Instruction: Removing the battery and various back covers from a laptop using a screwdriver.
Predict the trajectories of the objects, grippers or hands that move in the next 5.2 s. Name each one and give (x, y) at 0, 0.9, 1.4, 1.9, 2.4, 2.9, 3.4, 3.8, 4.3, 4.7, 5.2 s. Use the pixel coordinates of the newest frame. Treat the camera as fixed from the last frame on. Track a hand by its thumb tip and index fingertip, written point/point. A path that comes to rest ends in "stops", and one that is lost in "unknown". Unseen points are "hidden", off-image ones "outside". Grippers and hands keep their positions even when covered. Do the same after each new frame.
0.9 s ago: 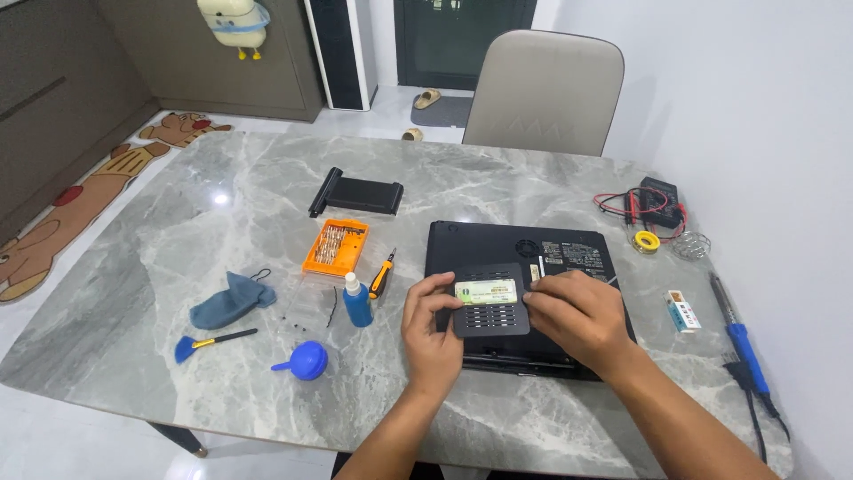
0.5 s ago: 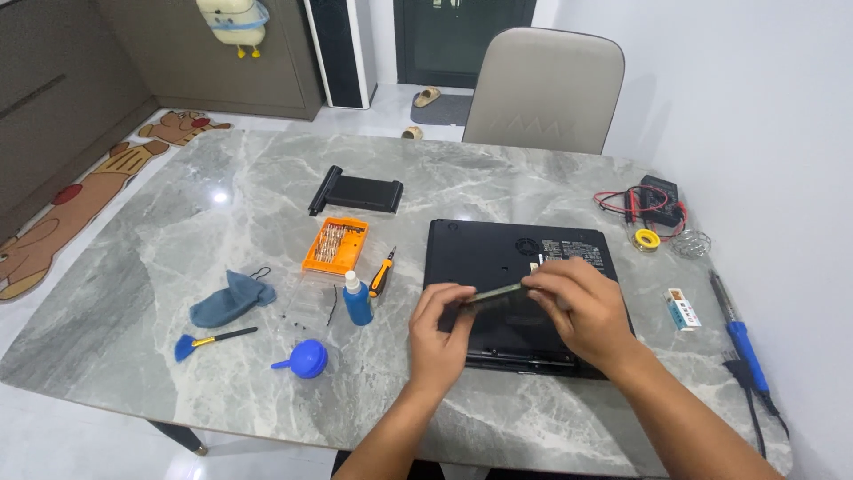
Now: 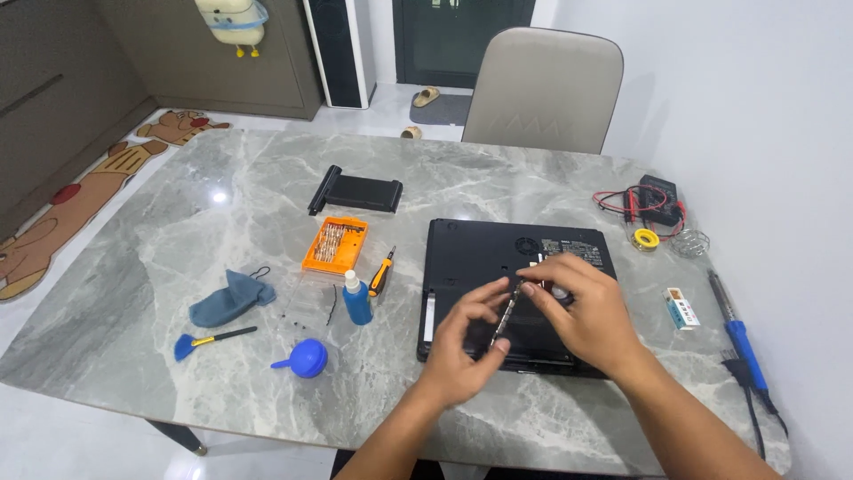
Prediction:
small black vented laptop cover with green label: (507, 315) (506, 328) (495, 326) (485, 299) (428, 222) (397, 230) (401, 233) (404, 233) (409, 232) (393, 219) (391, 226)
left hand: (507, 340)/(496, 324) (507, 350)/(500, 339) (501, 329)/(488, 335) (468, 340)/(460, 309) (468, 374)/(463, 336) (458, 370)/(455, 342) stops
right hand: (525, 286)/(520, 275) (527, 291)/(527, 294) (522, 290)/(509, 299) (512, 287)/(507, 280) (442, 200)/(444, 201) (401, 207)/(403, 207) (404, 211)/(405, 213) (396, 217)/(408, 212) (403, 231)/(408, 209) (397, 213)/(400, 209) (405, 243)/(403, 236)

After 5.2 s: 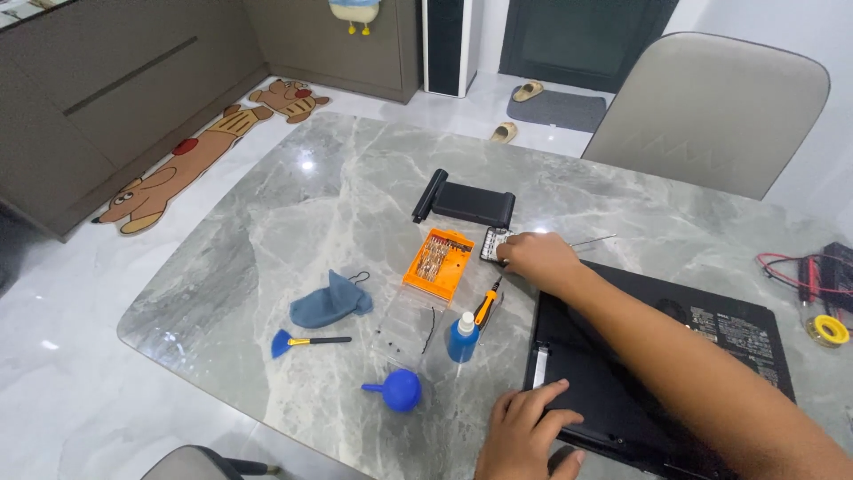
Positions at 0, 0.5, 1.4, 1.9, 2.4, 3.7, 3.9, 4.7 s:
thin metal pry tool: (592, 241) (605, 247) hidden hidden hidden hidden (836, 359) hidden
left hand: (578, 457)/(578, 420) (578, 456)/(578, 419) (576, 395)/(567, 416) unknown
right hand: (513, 271)/(512, 262) (507, 235)/(509, 209) (512, 184)/(509, 174) (499, 171)/(498, 166) (483, 178)/(476, 165) (783, 353)/(774, 333) (818, 359)/(808, 356) (734, 305)/(743, 287)

